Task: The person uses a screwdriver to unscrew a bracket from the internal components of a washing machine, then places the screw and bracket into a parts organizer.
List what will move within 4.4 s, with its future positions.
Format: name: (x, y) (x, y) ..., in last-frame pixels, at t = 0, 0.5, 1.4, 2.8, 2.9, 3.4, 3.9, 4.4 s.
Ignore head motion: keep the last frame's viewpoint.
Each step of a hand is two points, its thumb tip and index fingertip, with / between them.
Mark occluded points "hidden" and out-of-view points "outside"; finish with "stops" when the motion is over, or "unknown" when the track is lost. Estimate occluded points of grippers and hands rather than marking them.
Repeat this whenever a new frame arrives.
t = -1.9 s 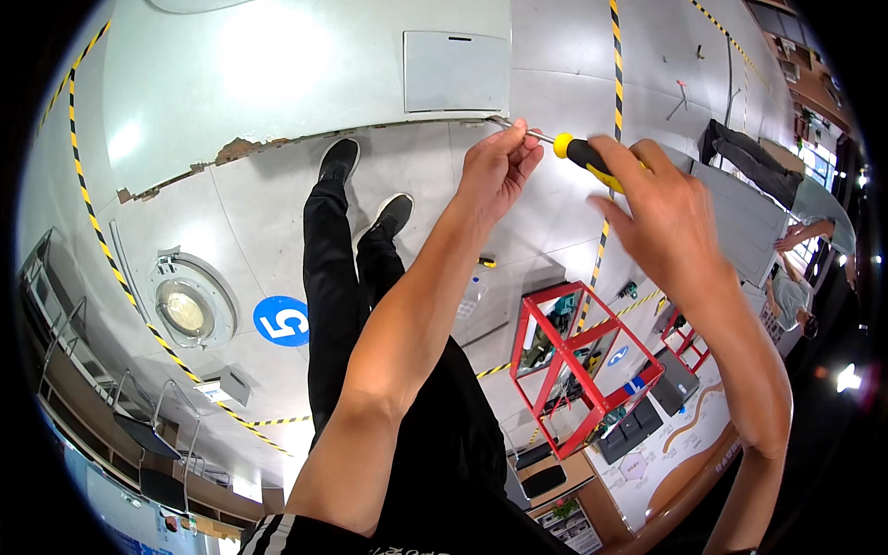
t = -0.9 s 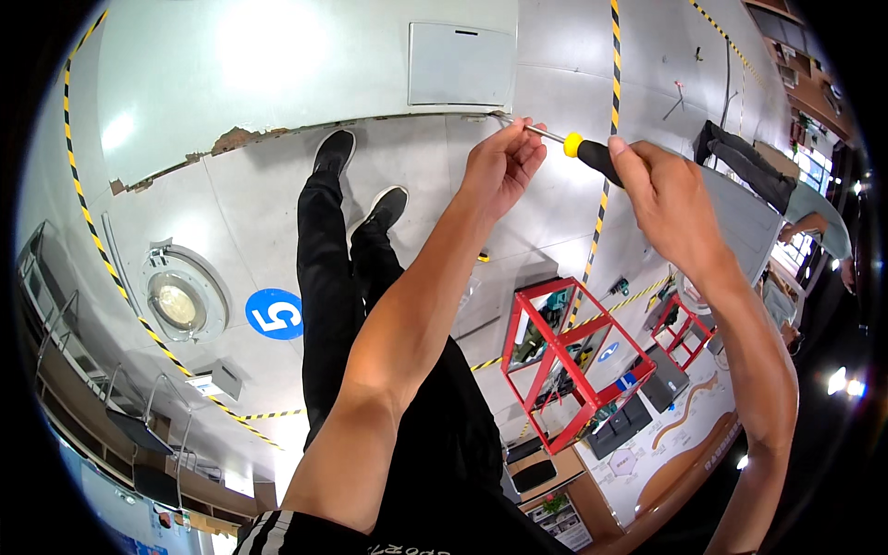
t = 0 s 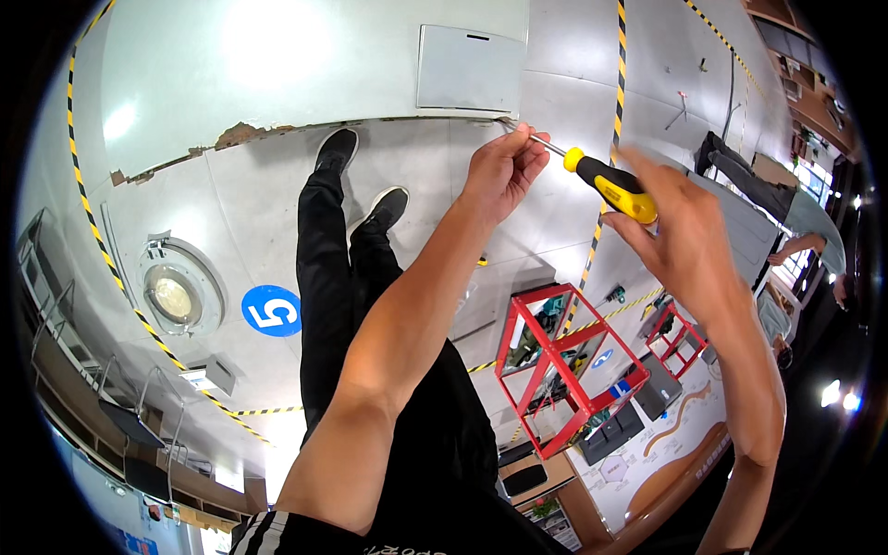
yellow and black screwdriver: (574, 160) (585, 172) (165, 267) (101, 235) (99, 237) (96, 238) (186, 294) (339, 368)
left hand: (520, 122)/(534, 136) (525, 129)/(538, 150) (197, 213)/(210, 217) (145, 191)/(158, 177) (146, 191)/(159, 178) (149, 191)/(161, 179) (198, 253)/(210, 257) (332, 345)/(328, 352)
right hand: (612, 196)/(639, 192) (638, 186)/(635, 223) (207, 327)/(167, 300) (113, 292)/(92, 268) (107, 292)/(90, 268) (102, 289)/(87, 265) (210, 352)/(191, 304) (344, 396)/(361, 390)

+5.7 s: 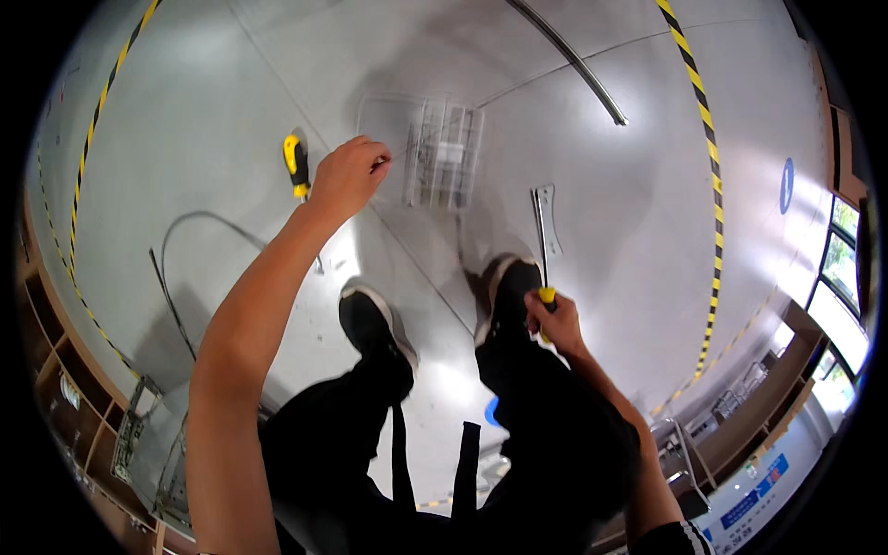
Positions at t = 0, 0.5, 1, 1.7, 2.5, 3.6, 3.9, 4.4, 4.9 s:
yellow and black screwdriver: (544, 272) (531, 252) (537, 242) (547, 235) (541, 220) hidden hidden outside outside
left hand: (384, 166)/(381, 164) (411, 138)/(412, 139) (405, 138)/(410, 140) (413, 129)/(414, 135) (427, 134)/(420, 132) unknown
right hand: (529, 298)/(528, 300) (508, 278)/(502, 279) (512, 265)/(505, 268) (521, 255)/(515, 255) (516, 244)/(510, 244) unknown

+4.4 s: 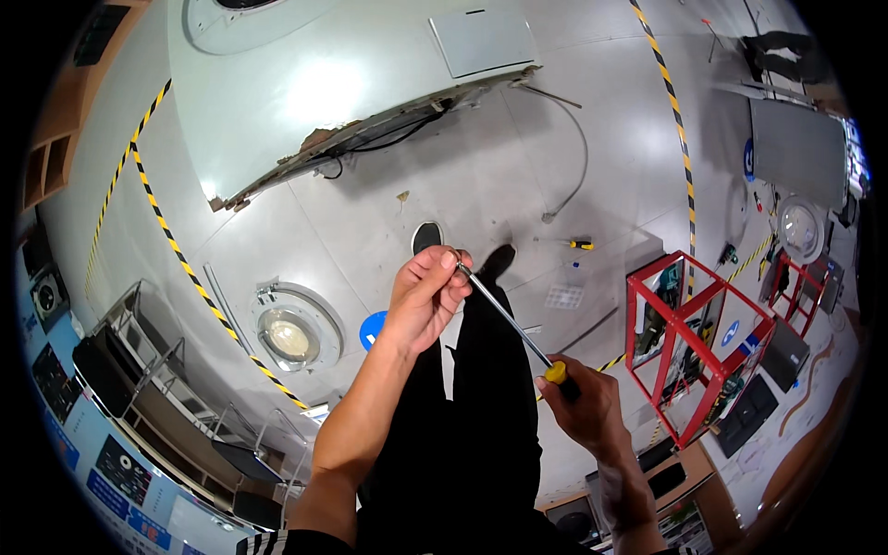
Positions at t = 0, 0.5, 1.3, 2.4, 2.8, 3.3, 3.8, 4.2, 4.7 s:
yellow and black screwdriver: (533, 347) (539, 305) (479, 246) (454, 159) (445, 155) (416, 120) (393, 106) (399, 109) (421, 110)
small metal screw: (459, 264) (458, 228) (412, 168) (419, 120) (416, 122) (419, 120) hidden hidden hidden
left hand: (443, 254)/(453, 258) (446, 218)/(456, 223) (401, 166)/(412, 163) (413, 122)/(426, 118) (412, 125)/(424, 122) (412, 121)/(426, 117) (418, 120)/(430, 116) (418, 115)/(433, 115) (422, 111)/(437, 114)
right hand: (540, 384)/(555, 362) (553, 343)/(563, 321) (507, 294)/(507, 255) (486, 205)/(480, 165) (476, 195)/(466, 158) (449, 140)/(447, 131) (430, 136)/(428, 102) (445, 148)/(441, 97) (481, 131)/(485, 84)

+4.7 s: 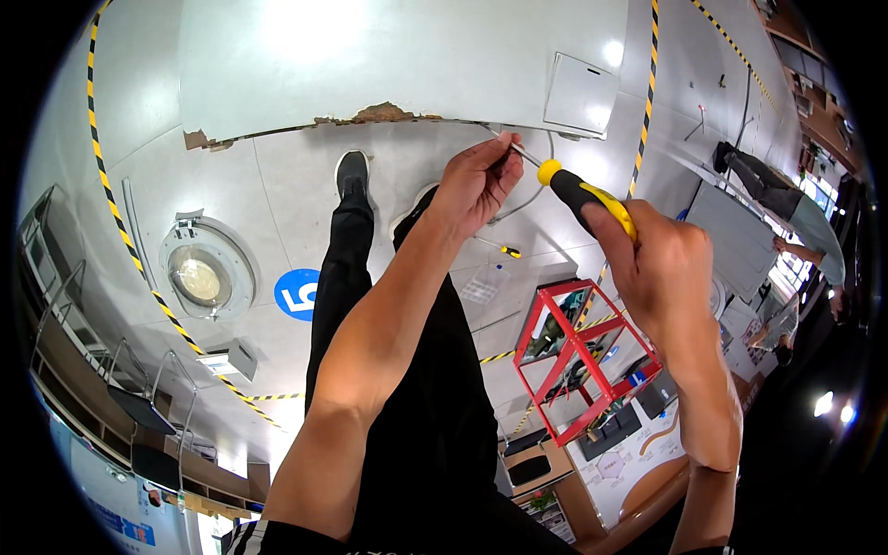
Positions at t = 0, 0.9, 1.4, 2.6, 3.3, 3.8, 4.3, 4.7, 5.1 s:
yellow and black screwdriver: (549, 172) (540, 177) (548, 173) (553, 175) (572, 158) (556, 161) (560, 166) (562, 170) (556, 163)
left hand: (500, 133)/(514, 144) (507, 130)/(517, 140) (514, 129)/(520, 139) (515, 130)/(527, 140) (523, 122)/(539, 126) stops
right hand: (602, 235)/(627, 203) (580, 232)/(621, 231) (590, 230)/(618, 204) (581, 214)/(596, 176) (596, 176)/(612, 157) (589, 206)/(603, 150) (596, 200)/(606, 160) (589, 211)/(601, 162) (601, 207)/(590, 153)

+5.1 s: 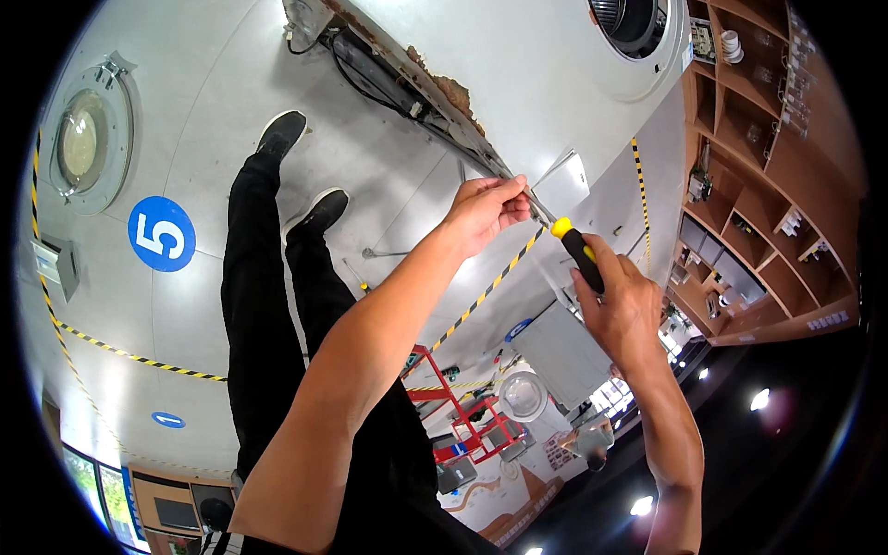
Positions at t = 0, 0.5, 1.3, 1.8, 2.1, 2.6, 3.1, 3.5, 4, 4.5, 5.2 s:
left hand: (523, 178)/(527, 191) (520, 182)/(522, 195) (516, 176)/(521, 187) (512, 178)/(515, 191) (513, 174)/(514, 186) (514, 174)/(518, 188) (516, 173)/(522, 189) (517, 172)/(522, 188) (499, 180)/(510, 192) (403, 194)/(411, 203) (394, 193)/(402, 195)
right hand: (576, 276)/(596, 233) (576, 265)/(588, 250) (570, 281)/(593, 242) (581, 264)/(586, 261) (579, 273)/(603, 244) (578, 262)/(590, 249) (592, 248)/(590, 248) (586, 249)/(587, 247) (574, 262)/(584, 242) (562, 274)/(581, 244) (580, 238)/(558, 249)

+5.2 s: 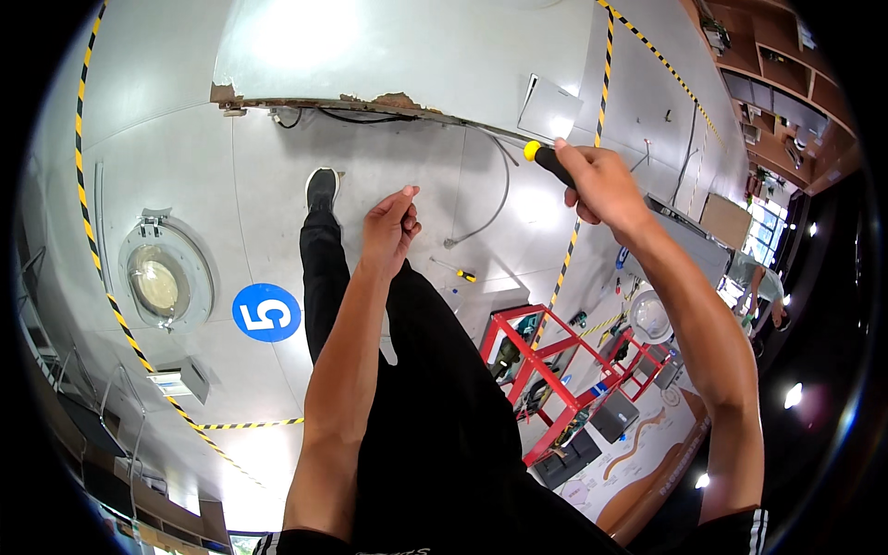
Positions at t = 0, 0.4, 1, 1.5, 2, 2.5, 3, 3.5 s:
yellow and black screwdriver: (533, 150) (536, 144) (530, 151) (534, 151) (534, 158) (539, 149) (537, 150) (566, 114)
left hand: (410, 192)/(419, 190) (393, 194)/(397, 186) (380, 182)/(382, 183) (385, 183)/(388, 184) (391, 196)/(394, 196) (381, 190)/(384, 189) (390, 196)/(394, 196) (384, 211)/(387, 212)
right hand: (557, 149)/(557, 167) (551, 154)/(558, 153) (552, 173)/(558, 157) (562, 151)/(561, 175) (554, 177)/(570, 165) (553, 155)/(562, 177) (553, 156)/(564, 180) (587, 153)/(592, 144)

